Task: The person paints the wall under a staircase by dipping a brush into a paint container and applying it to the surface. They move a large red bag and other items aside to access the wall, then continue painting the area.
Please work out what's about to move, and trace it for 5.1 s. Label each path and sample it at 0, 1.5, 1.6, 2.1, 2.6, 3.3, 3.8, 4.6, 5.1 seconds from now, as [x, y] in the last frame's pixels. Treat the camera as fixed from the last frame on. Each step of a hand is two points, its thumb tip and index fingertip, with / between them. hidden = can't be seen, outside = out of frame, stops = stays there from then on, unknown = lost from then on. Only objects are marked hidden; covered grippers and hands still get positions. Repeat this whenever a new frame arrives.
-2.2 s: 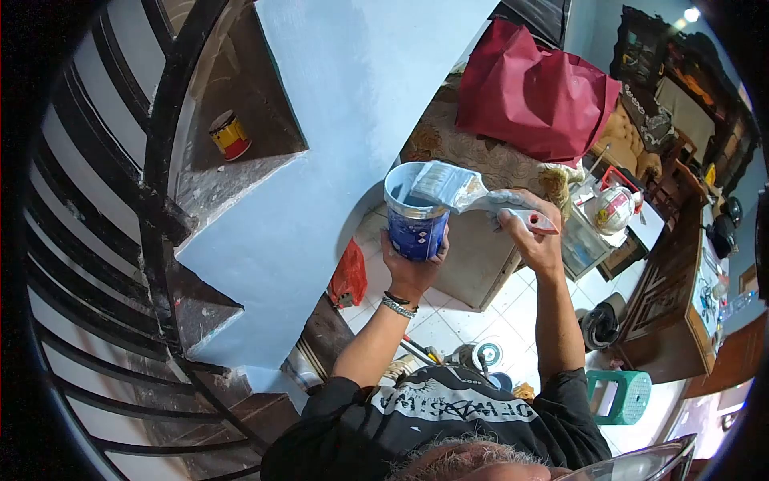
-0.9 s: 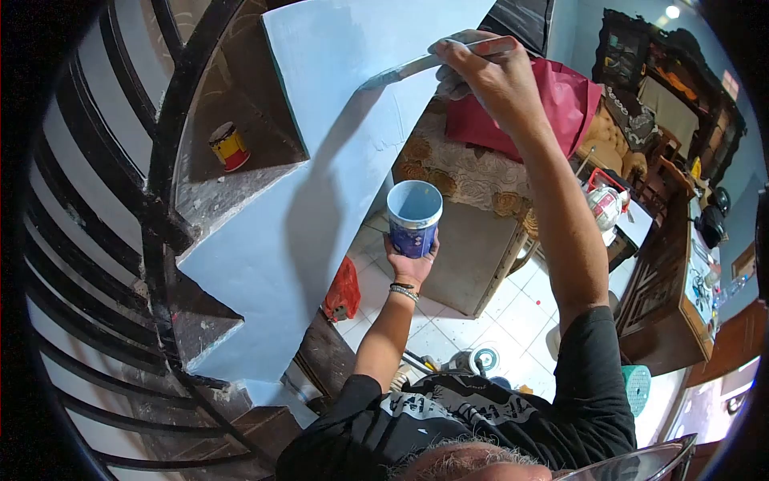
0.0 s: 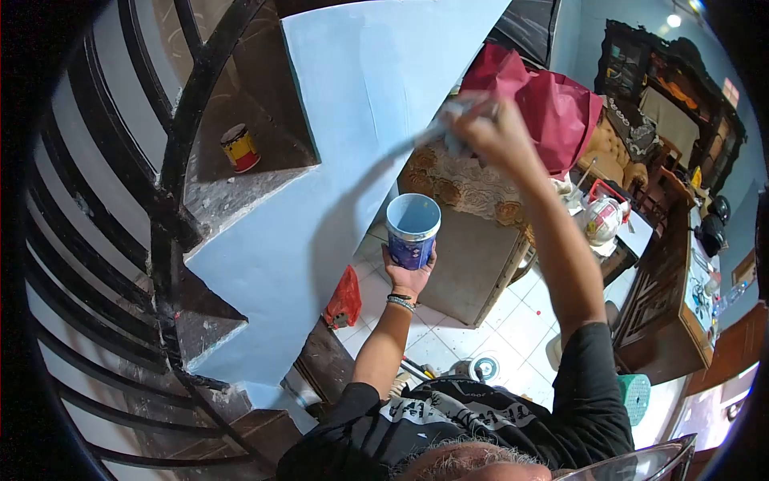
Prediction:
blue paint container: [412, 231] [407, 227] [406, 228] [405, 233] [410, 231] [406, 239] [402, 242] [401, 245] [393, 252]
wide paintbrush: [440, 126] [411, 69] [406, 40] outside outside [415, 57] [398, 71] [397, 116] [419, 189]
left hand: [383, 243]/[417, 229] [379, 240]/[413, 227] [377, 239]/[412, 226] [375, 244]/[411, 232] [378, 241]/[414, 229] [373, 248]/[408, 237] [370, 251]/[404, 240] [369, 254]/[403, 243] [367, 264]/[398, 249]
right hand: [442, 114]/[452, 131] [423, 28]/[429, 45] [410, 6]/[415, 22] outside outside [417, 89]/[432, 69] [407, 103]/[417, 85] [410, 151]/[413, 131] [438, 219]/[439, 196]

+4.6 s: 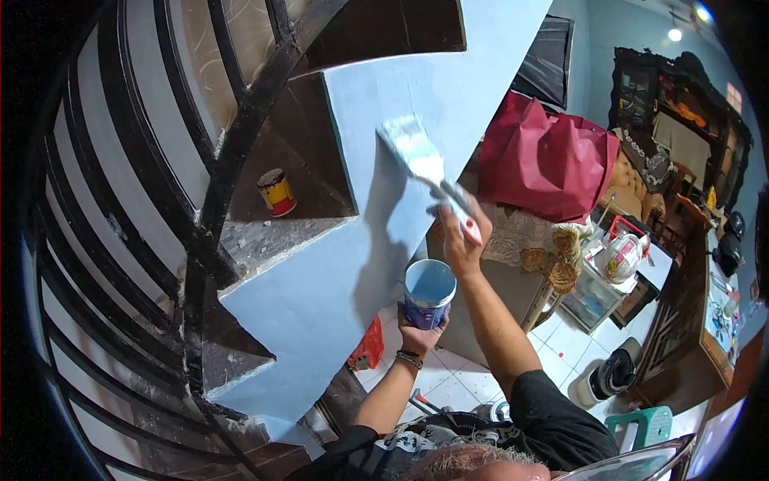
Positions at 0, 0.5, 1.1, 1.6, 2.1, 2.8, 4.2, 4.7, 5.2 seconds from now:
blue paint container: [429, 292] [421, 299] [422, 294] [423, 308] [416, 323] [416, 318] [419, 342] [395, 363] [388, 366]
wide paintbrush: [430, 172] [451, 241] [446, 235] [455, 260] [444, 299] [457, 233] [402, 347] [395, 358] [380, 348]
left hand: [398, 301]/[431, 291] [395, 310]/[425, 297] [397, 302]/[427, 290] [397, 317]/[425, 305] [390, 327]/[416, 316] [392, 326]/[417, 314] [384, 355]/[405, 340] [369, 371]/[388, 354] [365, 369]/[382, 353]
right hand: [443, 207]/[446, 186] [468, 270]/[469, 248] [460, 262]/[461, 244] [468, 287]/[469, 270] [463, 316]/[459, 303] [479, 256]/[477, 234] [421, 368]/[416, 353] [417, 374]/[409, 361] [394, 362]/[390, 348]

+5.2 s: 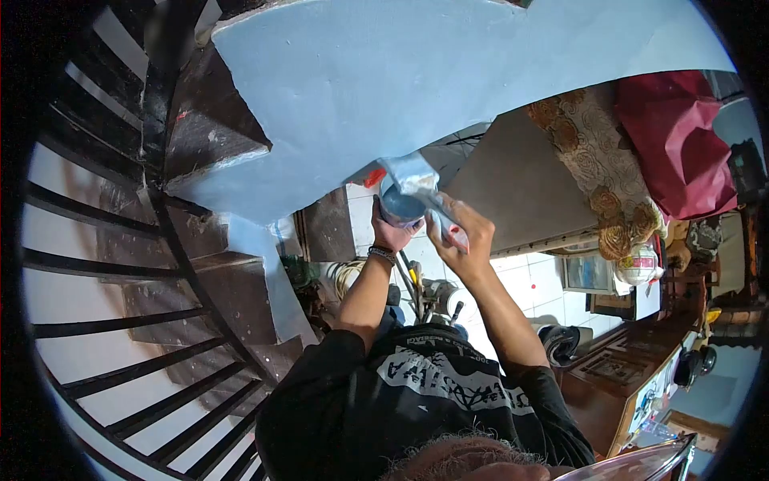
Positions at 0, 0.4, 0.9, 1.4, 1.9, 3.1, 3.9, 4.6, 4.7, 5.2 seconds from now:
blue paint container: [400, 204] [400, 204] [397, 203] [403, 201] [416, 200] [426, 203] [394, 218] [404, 223] [401, 225] [387, 230]
wide paintbrush: [423, 191] [421, 192] [425, 200] [487, 170] [495, 174] [390, 201] [369, 187] [359, 234] [349, 227] [340, 221]
left hand: [373, 196]/[401, 186] [374, 205]/[400, 190] [369, 202]/[397, 191] [370, 203]/[400, 195] [383, 198]/[414, 191] [385, 203]/[408, 190] [375, 228]/[398, 206] [365, 225]/[390, 216] [362, 229]/[388, 219] [353, 241]/[378, 228]
right hand: [432, 218]/[437, 198] [433, 229]/[434, 209] [434, 237]/[437, 217] [484, 207]/[499, 190] [493, 208]/[506, 191] [407, 244]/[410, 219] [388, 234]/[383, 203] [371, 264]/[366, 239] [370, 260]/[365, 235] [363, 257]/[348, 232]

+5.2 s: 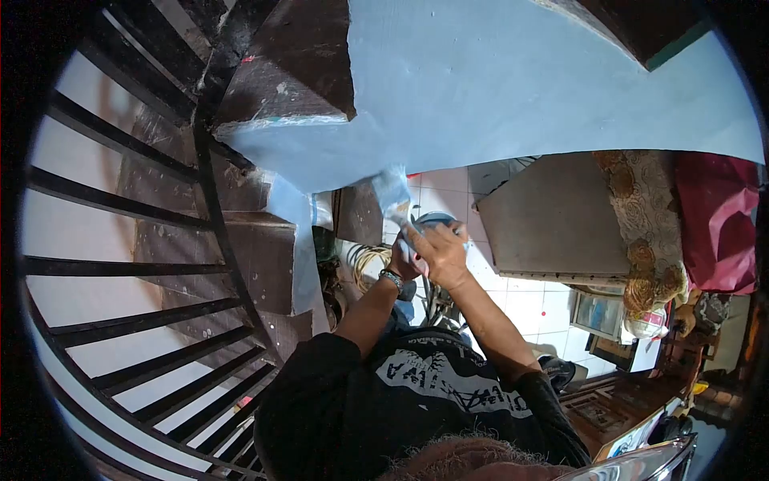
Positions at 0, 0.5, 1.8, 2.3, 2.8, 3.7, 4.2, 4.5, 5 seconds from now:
blue paint container: [434, 228] [437, 225] [494, 222] [480, 228] [449, 225] [583, 245] [637, 188] [633, 182] [625, 186]
wide paintbrush: [400, 212] [411, 225] [730, 214] hidden [578, 248] [648, 351] hidden hidden [754, 196]
left hand: [397, 231]/[424, 225] [412, 226]/[437, 224] [473, 201]/[506, 214] [477, 220]/[495, 220] [448, 214]/[473, 224] [572, 226]/[588, 252] [624, 174]/[641, 194] [617, 166]/[636, 187] [608, 171]/[630, 193]
right hand: [414, 253]/[407, 224] [419, 258]/[419, 234] [739, 234]/[732, 220] unknown

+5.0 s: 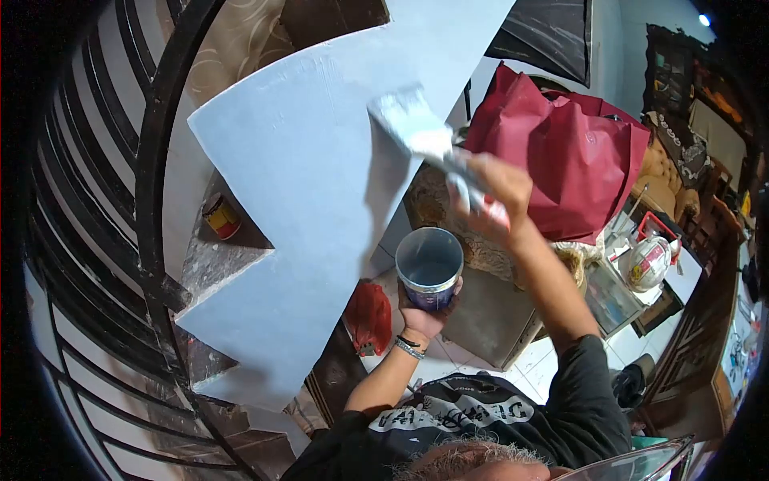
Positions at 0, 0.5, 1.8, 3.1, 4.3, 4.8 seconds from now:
blue paint container: [429, 267] [434, 294] [444, 299] [447, 231] stops
wide paintbrush: [435, 147] [459, 197] [467, 296] [511, 208] [440, 78] [442, 69]
left hand: [400, 276]/[442, 264] [407, 298]/[443, 287] [402, 289]/[439, 274] [411, 240]/[458, 224] [413, 247]/[450, 230] [408, 249]/[449, 235]
right hand: [455, 179]/[456, 159] [477, 227]/[481, 203] [474, 310]/[469, 287] [546, 251]/[537, 221] [467, 60]/[463, 66] [471, 107]/[479, 73]

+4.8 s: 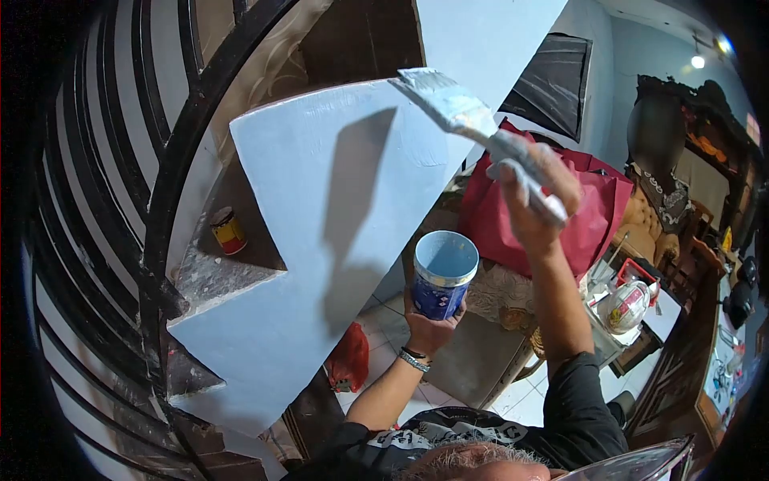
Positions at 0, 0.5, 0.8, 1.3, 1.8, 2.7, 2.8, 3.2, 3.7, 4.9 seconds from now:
blue paint container: [443, 274] [437, 279] [433, 281] [432, 283] [431, 284] [432, 280] [432, 283] [438, 280] [436, 279] [434, 271]
wide paintbrush: [478, 129] [450, 165] [435, 163] [449, 150] [458, 249] [462, 212] [461, 240] [504, 130] [496, 165] [491, 82]
right hand: [497, 163]/[508, 136] [463, 201]/[475, 175] [445, 200]/[456, 174] [458, 184]/[470, 159] [473, 276]/[479, 256] [479, 244]/[481, 221] [478, 270]/[483, 249] [519, 157]/[527, 140] [513, 195]/[517, 174] [514, 58]/[516, 72]

